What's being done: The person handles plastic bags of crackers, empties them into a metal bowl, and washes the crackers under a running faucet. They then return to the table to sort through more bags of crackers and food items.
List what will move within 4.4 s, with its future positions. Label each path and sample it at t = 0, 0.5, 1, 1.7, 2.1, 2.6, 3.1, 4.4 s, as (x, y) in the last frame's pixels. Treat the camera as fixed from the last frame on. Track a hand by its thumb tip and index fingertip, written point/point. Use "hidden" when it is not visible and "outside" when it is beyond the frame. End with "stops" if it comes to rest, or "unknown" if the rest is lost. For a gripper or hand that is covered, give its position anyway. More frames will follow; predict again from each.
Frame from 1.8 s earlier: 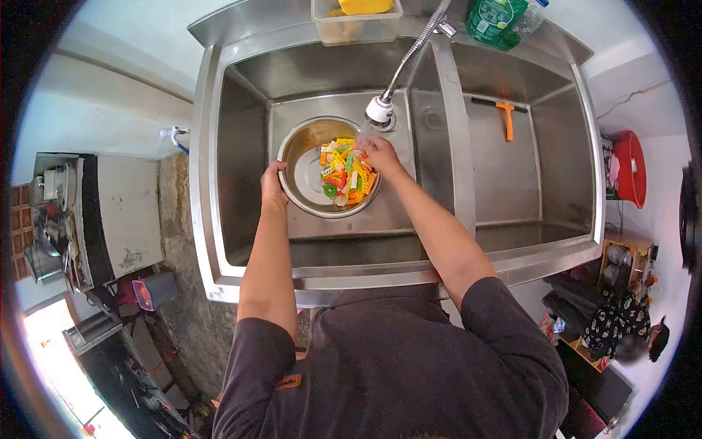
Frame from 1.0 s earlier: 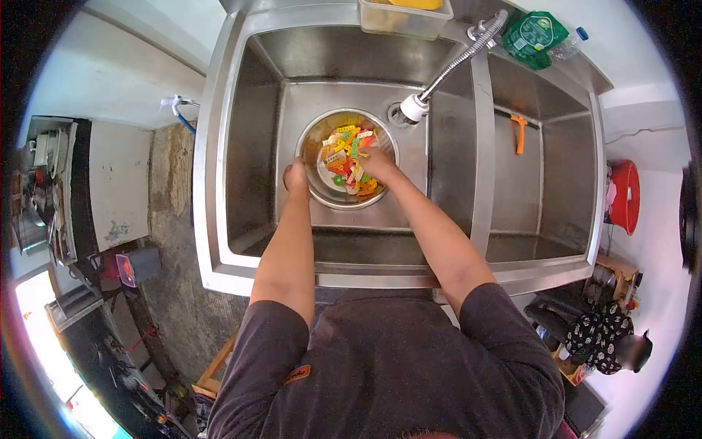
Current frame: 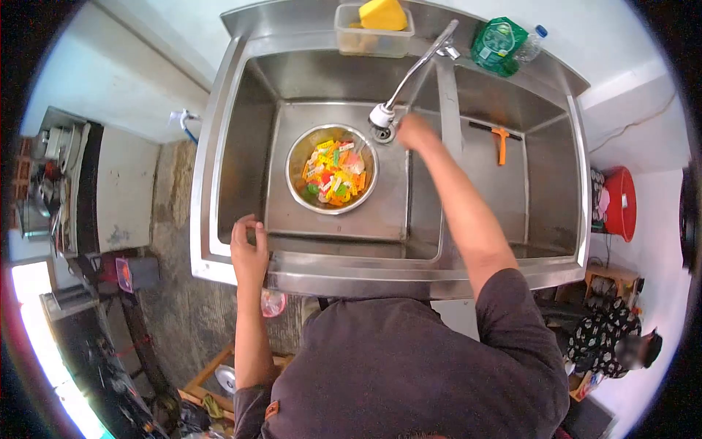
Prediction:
left hand: (260, 225)/(257, 224) (257, 228)/(253, 229) (256, 227)/(254, 227) (257, 230)/(254, 230) (248, 245)/(244, 244) (228, 361)/(227, 357) (240, 408)/(241, 405) (141, 401)/(142, 399)
right hand: (400, 129)/(401, 130) (446, 58)/(462, 53) (444, 55)/(456, 47) (456, 49)/(454, 52) (433, 81)/(443, 86) (277, 202)/(269, 185) (173, 283)/(171, 275) (142, 332)/(140, 329)

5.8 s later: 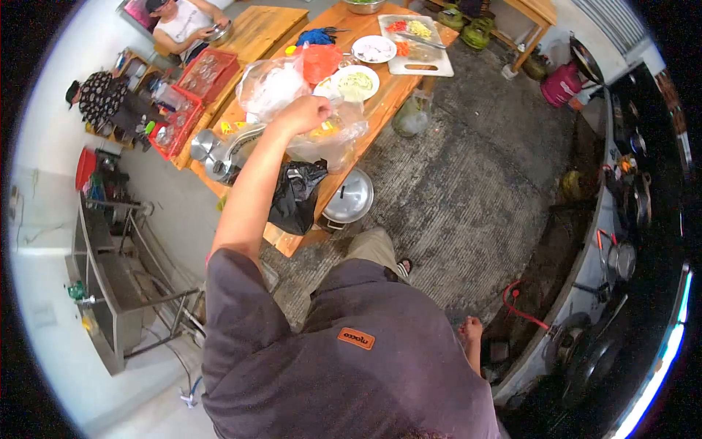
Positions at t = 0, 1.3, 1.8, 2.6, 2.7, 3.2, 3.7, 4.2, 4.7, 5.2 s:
left hand: (323, 113)/(323, 109) (334, 108)/(331, 106) (332, 107)/(332, 108) (314, 92)/(305, 107) (312, 91)/(303, 103) (354, 150)/(344, 143) (348, 146)/(343, 144) (344, 146)/(342, 147) (335, 138)/(332, 140) (337, 142)/(335, 144)
right hand: (467, 314)/(464, 319) (444, 139)/(445, 143) (446, 128)/(448, 133) (419, 117)/(421, 122) (415, 115)/(417, 121) (380, 108)/(385, 114) (322, 99)/(308, 87) (316, 125)/(312, 123) (311, 138)/(305, 131) (304, 125)/(302, 127)

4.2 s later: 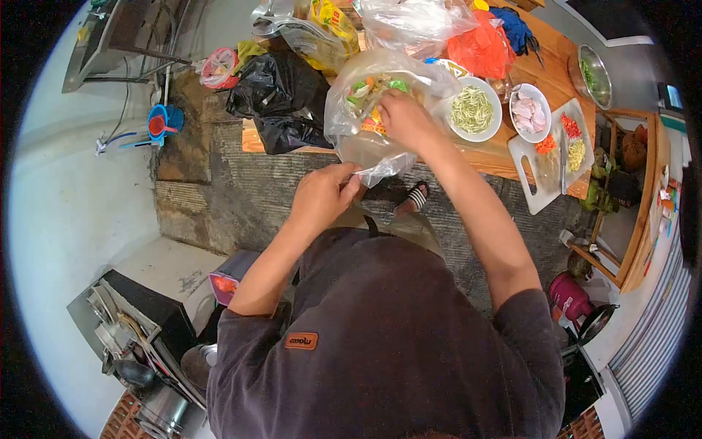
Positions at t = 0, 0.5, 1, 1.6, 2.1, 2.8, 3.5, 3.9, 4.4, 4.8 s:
left hand: (357, 178)/(357, 171) (356, 166)/(355, 160) (355, 170)/(354, 163) (355, 169)/(352, 163) (349, 172)/(345, 165) (350, 174)/(346, 167) (347, 174)/(343, 169) (348, 176)/(344, 170) (349, 176)/(345, 170) (343, 176)/(339, 170)
right hand: (381, 106)/(384, 95) (370, 99)/(377, 83) (376, 86)/(377, 81) (368, 122)/(381, 114) (360, 135)/(364, 120) (377, 117)/(380, 103) (359, 105)/(359, 99) (372, 116)/(367, 102) (360, 120)/(361, 120) (345, 111)/(346, 111)

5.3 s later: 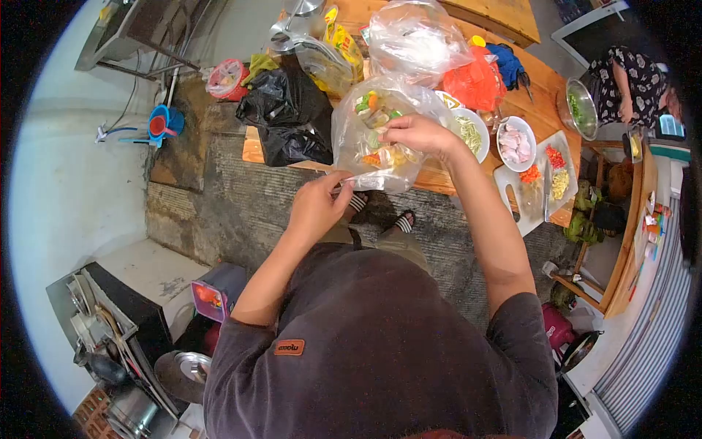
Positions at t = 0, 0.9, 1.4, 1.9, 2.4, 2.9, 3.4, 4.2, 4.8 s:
small clear packet of tan crackers: (395, 155) (406, 155) (405, 141) (388, 163) (381, 186) (368, 196) (334, 202) (324, 195) (320, 181)
small clear packet of tan crackers: hidden hidden hidden hidden hidden hidden hidden (377, 134) (383, 148)
left hand: (352, 183)/(350, 178) (359, 187)/(358, 182) (358, 191)/(358, 182) (379, 170)/(375, 150) (369, 166)/(380, 160) (357, 169)/(368, 166) (313, 175)/(336, 179) (307, 166)/(334, 177) (309, 149)/(331, 164)
right hand: (382, 139)/(384, 142) (399, 127)/(400, 138) (411, 110)/(398, 120) (407, 132)/(391, 140) (418, 149)/(402, 165) (388, 167)/(371, 157) (373, 132)/(377, 118) (379, 119)/(383, 118) (398, 138)/(400, 146)

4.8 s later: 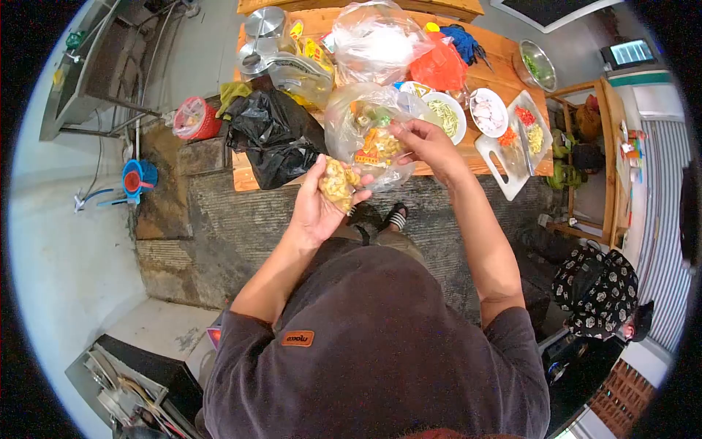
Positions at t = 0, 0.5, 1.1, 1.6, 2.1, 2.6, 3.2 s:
small clear packet of tan crackers: (337, 184) (354, 233) (303, 263) (293, 266) (307, 283) (259, 295) (141, 284)
small clear packet of tan crackers: (383, 143) (376, 216) (314, 241) (304, 244) (319, 259) (261, 270) (135, 262)
small clear packet of tan crackers: hidden hidden hidden hidden (395, 161) (316, 270) hidden
left hand: (318, 157)/(344, 166) (340, 201)/(365, 202) (282, 236)/(305, 240) (271, 240)/(293, 243) (285, 254)/(308, 257) (232, 265)/(250, 261) (125, 264)/(133, 262)
right hand: (395, 129)/(397, 137) (387, 201)/(393, 200) (361, 140)/(363, 135) (366, 124)/(369, 122) (404, 150)/(389, 147) (304, 249)/(300, 248) (127, 260)/(131, 256)

